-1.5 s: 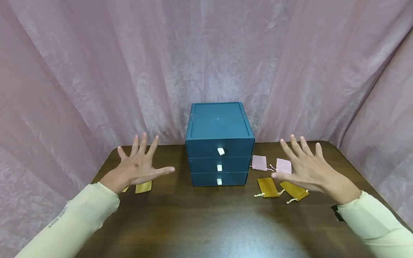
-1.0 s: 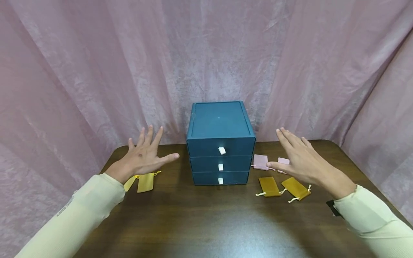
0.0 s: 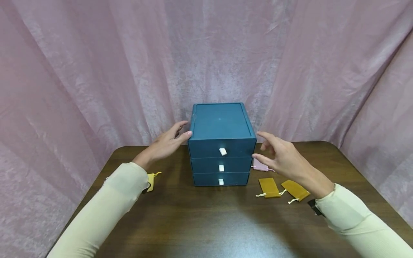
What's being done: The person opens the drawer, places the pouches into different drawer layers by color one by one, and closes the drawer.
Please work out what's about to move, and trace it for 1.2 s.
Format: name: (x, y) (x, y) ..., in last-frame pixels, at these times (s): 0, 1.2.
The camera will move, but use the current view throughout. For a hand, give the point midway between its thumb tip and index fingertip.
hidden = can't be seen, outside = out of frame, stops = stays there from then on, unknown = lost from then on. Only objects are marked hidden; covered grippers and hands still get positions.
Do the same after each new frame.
left hand: (189, 126) (198, 123)
right hand: (253, 146) (226, 152)

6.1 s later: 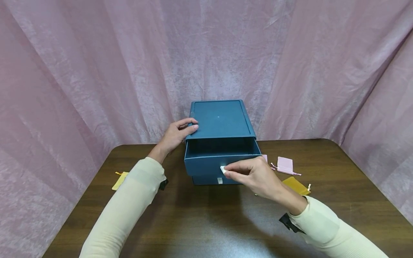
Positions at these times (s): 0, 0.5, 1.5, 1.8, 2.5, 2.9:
right hand: (222, 173) (224, 175) (224, 183) (225, 186) (245, 171) (263, 145)

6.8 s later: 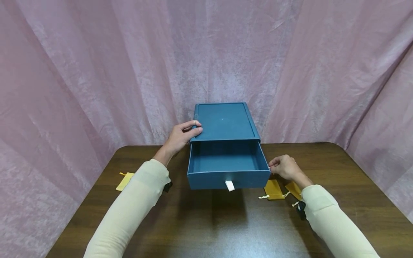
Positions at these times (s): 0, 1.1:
right hand: (267, 168) (278, 155)

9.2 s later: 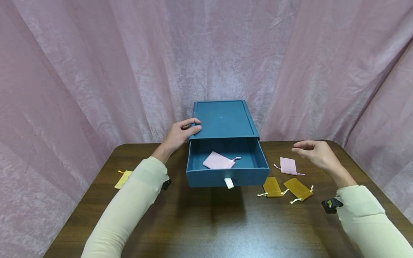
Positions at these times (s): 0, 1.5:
right hand: (289, 148) (290, 161)

